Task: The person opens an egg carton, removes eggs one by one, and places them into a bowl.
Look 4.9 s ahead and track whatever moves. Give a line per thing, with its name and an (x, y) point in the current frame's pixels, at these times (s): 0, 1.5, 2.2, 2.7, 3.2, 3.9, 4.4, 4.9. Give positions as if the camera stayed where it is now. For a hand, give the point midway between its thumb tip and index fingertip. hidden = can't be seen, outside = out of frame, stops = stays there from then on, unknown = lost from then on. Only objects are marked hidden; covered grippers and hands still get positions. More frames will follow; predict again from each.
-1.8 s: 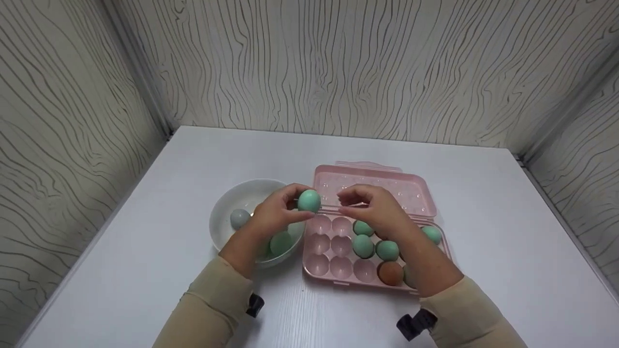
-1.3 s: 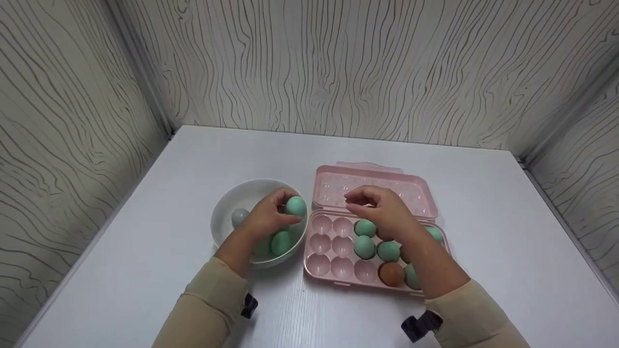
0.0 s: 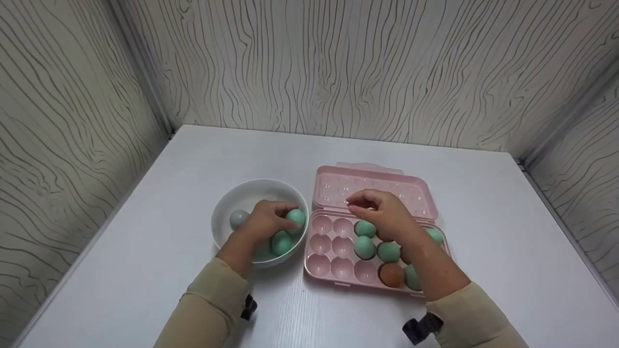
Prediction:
mint green egg: (364, 247) (364, 247) (364, 247) (364, 247) (364, 247) (364, 247) (366, 246) (365, 227)
left hand: (308, 224) (300, 218) (313, 210) (322, 212) (333, 219) (338, 223) (340, 224) (343, 224)
right hand: (355, 214) (358, 215) (367, 217) (374, 226) (374, 240) (368, 254) (371, 251) (370, 233)

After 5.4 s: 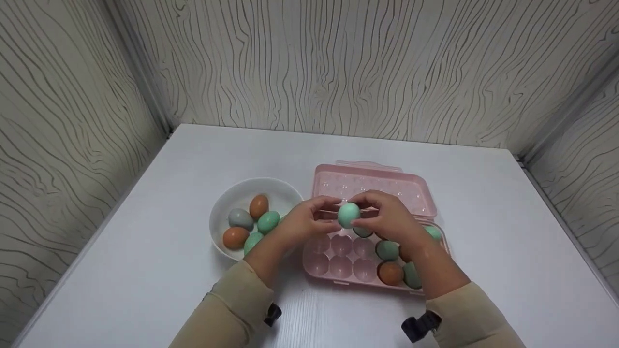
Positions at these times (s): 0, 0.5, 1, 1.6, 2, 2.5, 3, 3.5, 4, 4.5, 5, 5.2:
mint green egg: (348, 215) (339, 211) (334, 207) (303, 194) (292, 194) (289, 202) (288, 203) (287, 210) (281, 213) stops
left hand: (351, 222) (351, 219) (347, 215) (314, 202) (302, 203) (299, 209) (299, 210) (295, 207) (290, 203) (301, 196) (320, 204) (325, 208)
right hand: (356, 222) (345, 219) (345, 214) (356, 211) (359, 211) (360, 212) (361, 212) (362, 212) (367, 211) (375, 213) (376, 220) (373, 227)

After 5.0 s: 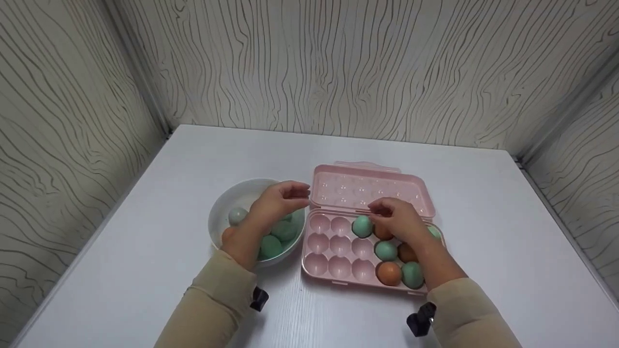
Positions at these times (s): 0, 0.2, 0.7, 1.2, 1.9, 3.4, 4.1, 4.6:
mint green egg: (362, 226) (362, 226) (361, 227) (362, 226) (348, 214) (301, 198) (294, 208) (293, 211)
left hand: (319, 203) (323, 208) (332, 214) (337, 218) (347, 219) (312, 208) (305, 217) (302, 219)
right hand: (374, 220) (372, 227) (365, 232) (366, 232) (354, 221) (360, 212) stops

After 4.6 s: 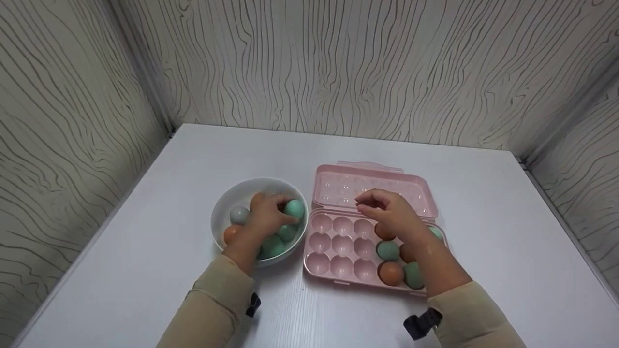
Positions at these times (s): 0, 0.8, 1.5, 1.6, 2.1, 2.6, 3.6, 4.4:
brown egg: (391, 273) (391, 273) (391, 273) (391, 273) (391, 273) (391, 273) (389, 272) (386, 235)
left hand: (304, 218) (300, 213) (308, 202) (311, 203) (321, 212) (322, 214) (325, 216) (336, 219)
right hand: (363, 213) (367, 212) (383, 219) (388, 223) (402, 263) (399, 279) (394, 280) (393, 241)

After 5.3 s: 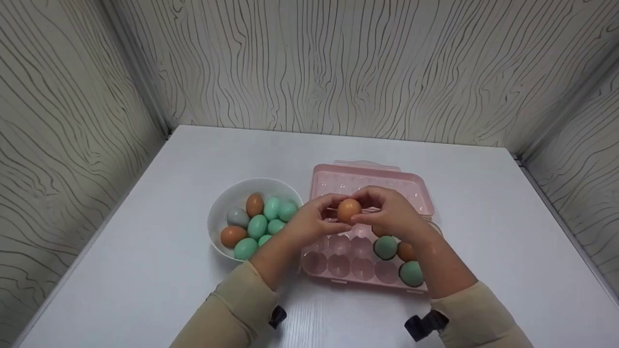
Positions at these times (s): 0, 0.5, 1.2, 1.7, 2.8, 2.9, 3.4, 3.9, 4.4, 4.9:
brown egg: (349, 211) (343, 208) (310, 203) (292, 214) (290, 224) (290, 225) (286, 232) (284, 237) stops
left hand: (360, 220) (357, 216) (322, 212) (305, 222) (300, 231) (299, 231) (297, 228) (295, 219) (308, 212) (314, 214)
right hand: (356, 218) (351, 217) (359, 215) (363, 216) (363, 221) (364, 221) (366, 220) (374, 220) (389, 225) (400, 245)

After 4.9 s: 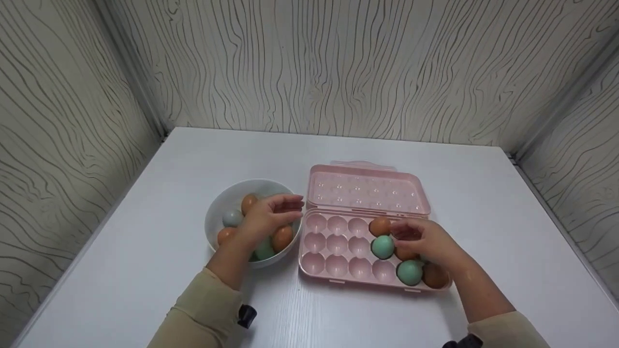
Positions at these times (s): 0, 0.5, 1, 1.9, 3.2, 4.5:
mint green egg: (382, 246) (383, 247) (381, 248) (384, 245) (359, 221) (316, 209)
left hand: (312, 214) (312, 215) (310, 215) (309, 215) (347, 225) (329, 218)
right hand: (397, 244) (392, 251) (386, 253) (388, 250) (363, 228) (351, 217)

